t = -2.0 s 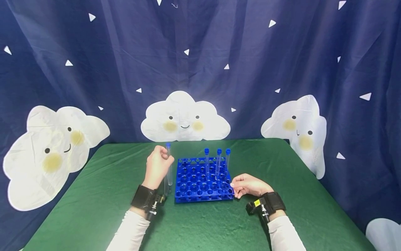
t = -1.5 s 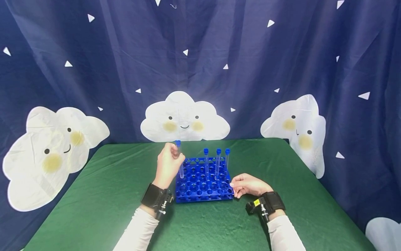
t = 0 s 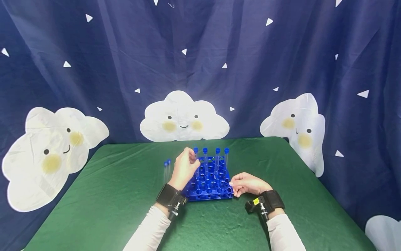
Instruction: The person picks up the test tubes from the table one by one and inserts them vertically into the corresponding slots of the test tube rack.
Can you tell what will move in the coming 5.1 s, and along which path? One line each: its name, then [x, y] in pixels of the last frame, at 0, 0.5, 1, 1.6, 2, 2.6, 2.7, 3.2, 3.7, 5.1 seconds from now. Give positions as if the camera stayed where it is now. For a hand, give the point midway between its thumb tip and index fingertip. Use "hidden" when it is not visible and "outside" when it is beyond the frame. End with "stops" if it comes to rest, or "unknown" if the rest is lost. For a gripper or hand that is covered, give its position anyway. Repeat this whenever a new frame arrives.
clear test tube with blue cap: [165, 178] [165, 178] [165, 178] [165, 178] [165, 178] [165, 178] [165, 178] [166, 179] [165, 179] [168, 169]
left hand: [196, 159] [196, 161] [196, 161] [192, 161] [182, 162] [165, 166] [165, 169] [167, 174] [168, 175] [168, 160]

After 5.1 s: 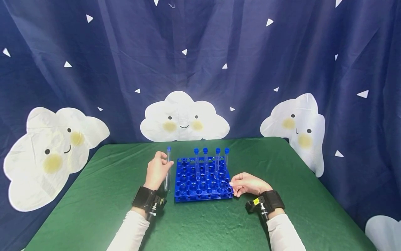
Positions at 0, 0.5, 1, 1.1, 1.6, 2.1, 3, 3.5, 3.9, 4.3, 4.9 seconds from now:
clear test tube with blue cap: [168, 169] [173, 161] [183, 158] [184, 159] [186, 162] stops
left hand: [168, 160] [173, 154] [183, 152] [184, 153] [186, 156] [188, 160] [188, 162] [185, 163] [176, 165] [171, 165] [168, 168]

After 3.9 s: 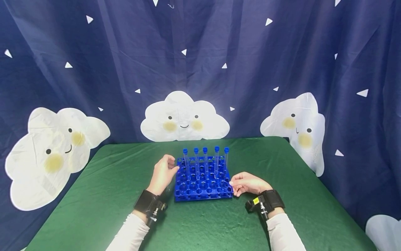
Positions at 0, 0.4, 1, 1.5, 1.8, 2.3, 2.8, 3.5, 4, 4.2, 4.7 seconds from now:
clear test tube with blue cap: hidden [169, 176] [169, 176] [169, 176] [170, 176] [168, 175] [167, 170] [170, 159] [175, 160] [177, 162] [179, 165]
left hand: [176, 164] [171, 165] [168, 168] [169, 171] [169, 171] [168, 168] [166, 160] [168, 152] [173, 154] [175, 156] [177, 160]

